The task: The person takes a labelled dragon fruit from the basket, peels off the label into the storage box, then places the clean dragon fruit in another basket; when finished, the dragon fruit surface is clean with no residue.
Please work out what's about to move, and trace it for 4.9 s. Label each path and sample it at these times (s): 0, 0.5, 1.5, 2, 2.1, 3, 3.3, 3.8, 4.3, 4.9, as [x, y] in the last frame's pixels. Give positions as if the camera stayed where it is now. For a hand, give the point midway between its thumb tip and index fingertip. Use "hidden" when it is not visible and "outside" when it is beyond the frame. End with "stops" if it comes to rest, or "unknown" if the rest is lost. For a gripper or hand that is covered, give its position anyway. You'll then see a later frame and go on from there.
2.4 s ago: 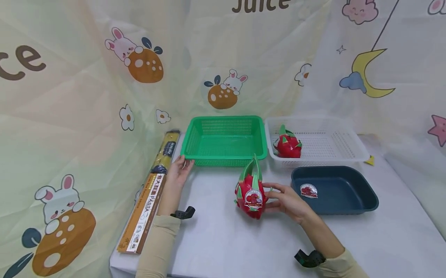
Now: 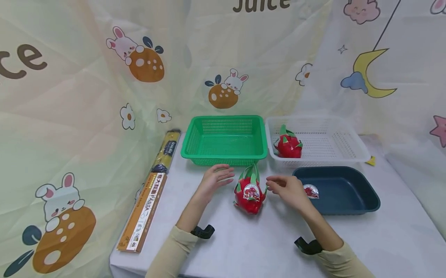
left hand: [229, 169] [239, 171] [244, 172] [241, 171] stops
right hand: [270, 182] [266, 180] [262, 184] [260, 183] [261, 183] [259, 189] [257, 190] [258, 191] [259, 190] [262, 184]

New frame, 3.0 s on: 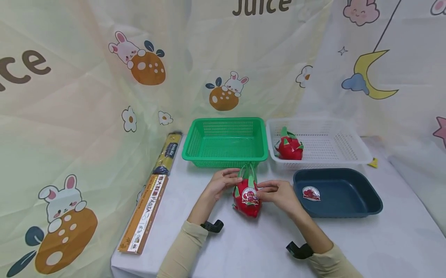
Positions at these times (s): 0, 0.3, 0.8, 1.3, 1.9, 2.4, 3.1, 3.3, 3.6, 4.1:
round red and white sticker label: [249, 196] [249, 197] [250, 198] [250, 197] [256, 189] [266, 178] [294, 179] [301, 180] [310, 180] [320, 186]
right hand: [259, 190] [257, 192] [258, 192] [259, 192] [262, 186] [275, 174] [302, 173] [309, 174] [318, 174] [328, 178]

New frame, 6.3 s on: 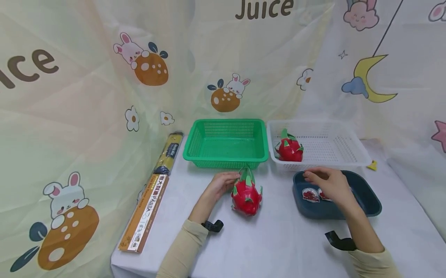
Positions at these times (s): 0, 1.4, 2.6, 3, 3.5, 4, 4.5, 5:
red dragon fruit with green leaves: [246, 196] [246, 196] [251, 199] [259, 202] [273, 191] [295, 180] [319, 168] [333, 151]
left hand: [240, 175] [240, 175] [244, 172] [247, 172] [251, 170] [262, 170] [266, 166] [270, 167]
right hand: [308, 173] [260, 195] [268, 194] [276, 195] [293, 185] [314, 175] [341, 165] [355, 148]

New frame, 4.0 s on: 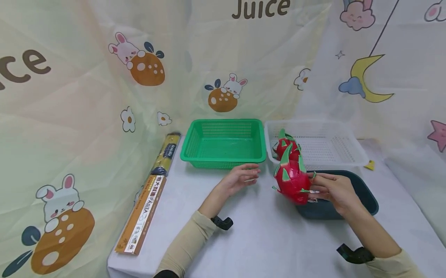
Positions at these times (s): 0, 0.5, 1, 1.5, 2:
red dragon fruit with green leaves: [293, 181] [316, 168] [331, 151] [327, 144] [321, 146]
left hand: [259, 170] [264, 167] [268, 168] [271, 163] [272, 162]
right hand: [311, 176] [338, 165] [352, 148] [346, 138] [341, 137]

